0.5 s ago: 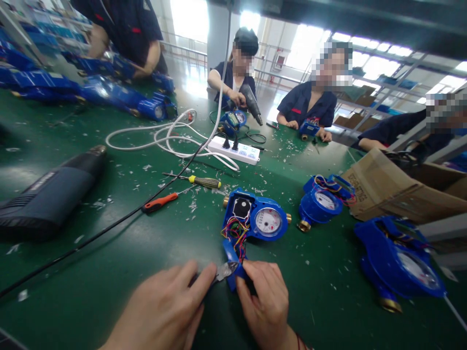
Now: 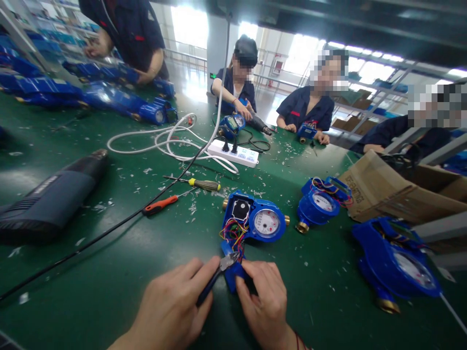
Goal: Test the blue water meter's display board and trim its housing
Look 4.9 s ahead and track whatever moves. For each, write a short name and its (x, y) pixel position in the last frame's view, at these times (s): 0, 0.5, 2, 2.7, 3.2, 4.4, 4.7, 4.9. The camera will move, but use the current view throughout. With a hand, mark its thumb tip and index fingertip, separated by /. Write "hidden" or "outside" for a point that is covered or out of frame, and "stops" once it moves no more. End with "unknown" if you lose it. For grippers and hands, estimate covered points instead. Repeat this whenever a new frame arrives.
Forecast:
blue-handled cutting pliers: (215, 275) (211, 270) (219, 253) (213, 248) (214, 257) (221, 255) (216, 255) (195, 239)
left hand: (205, 286)/(218, 264) (192, 277)/(219, 256) (211, 240)/(228, 243) (206, 247)/(224, 243) (205, 245)/(227, 245) (209, 242)/(227, 244) (206, 247)/(226, 246) (194, 242)/(208, 227)
right hand: (244, 275)/(238, 268) (245, 273)/(240, 266) (248, 272)/(241, 265) (247, 272)/(240, 266) (246, 272)/(239, 264) (250, 271)/(241, 264) (250, 269)/(242, 264) (249, 267)/(244, 262)

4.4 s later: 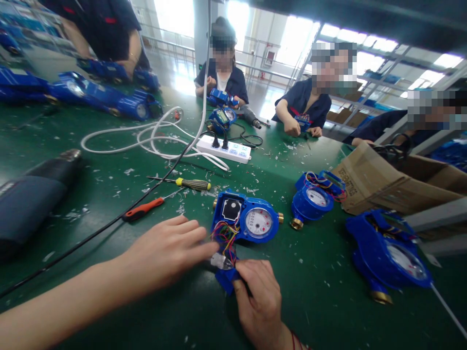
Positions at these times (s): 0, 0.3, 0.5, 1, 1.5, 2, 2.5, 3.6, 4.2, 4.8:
blue-handled cutting pliers: (211, 260) (206, 259) (182, 244) (146, 244) (149, 248) stops
left hand: (196, 249)/(216, 250) (193, 255)/(215, 251) (179, 249)/(194, 232) (178, 260)/(180, 232) (225, 286)/(218, 245) (210, 251)/(228, 255) (225, 254)/(239, 255) (219, 254)/(227, 243) (226, 252)/(227, 256) (224, 268)/(225, 245)
right hand: (241, 277)/(232, 270) (241, 274)/(233, 271) (241, 273)/(234, 269) (237, 274)/(235, 266) (234, 297)/(239, 268) (218, 303)/(239, 253) (231, 304)/(249, 245) (229, 291)/(242, 251) (228, 305)/(237, 252) (229, 304)/(228, 267)

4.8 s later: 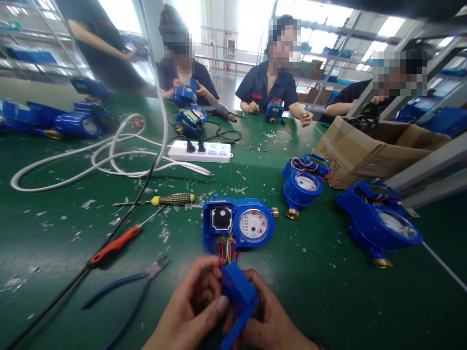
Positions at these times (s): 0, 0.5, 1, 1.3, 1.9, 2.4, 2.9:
LCD display board in blue housing: (238, 299) (214, 303) (220, 301) (222, 301) (225, 299) (220, 302) (231, 298)
left hand: (225, 294)/(221, 264) (208, 276)/(189, 252) (194, 338)/(191, 300) (178, 254)/(196, 265) (221, 275)/(222, 278) (220, 267)/(224, 276) (226, 287)/(223, 276)
right hand: (239, 339)/(230, 287) (239, 331)/(241, 268) (227, 323)/(217, 285) (251, 309)/(216, 289) (238, 320)/(220, 310) (241, 267)/(239, 266) (244, 261)/(247, 260)

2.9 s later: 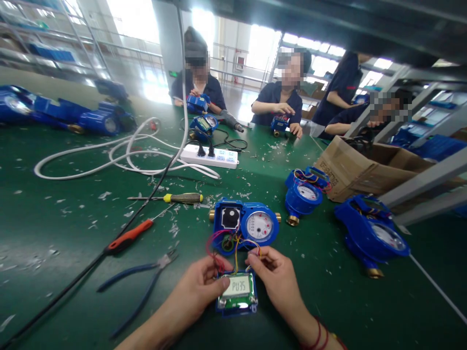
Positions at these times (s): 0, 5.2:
LCD display board in blue housing: (237, 291) (243, 278)
left hand: (234, 279)/(229, 271) (230, 269)/(234, 260)

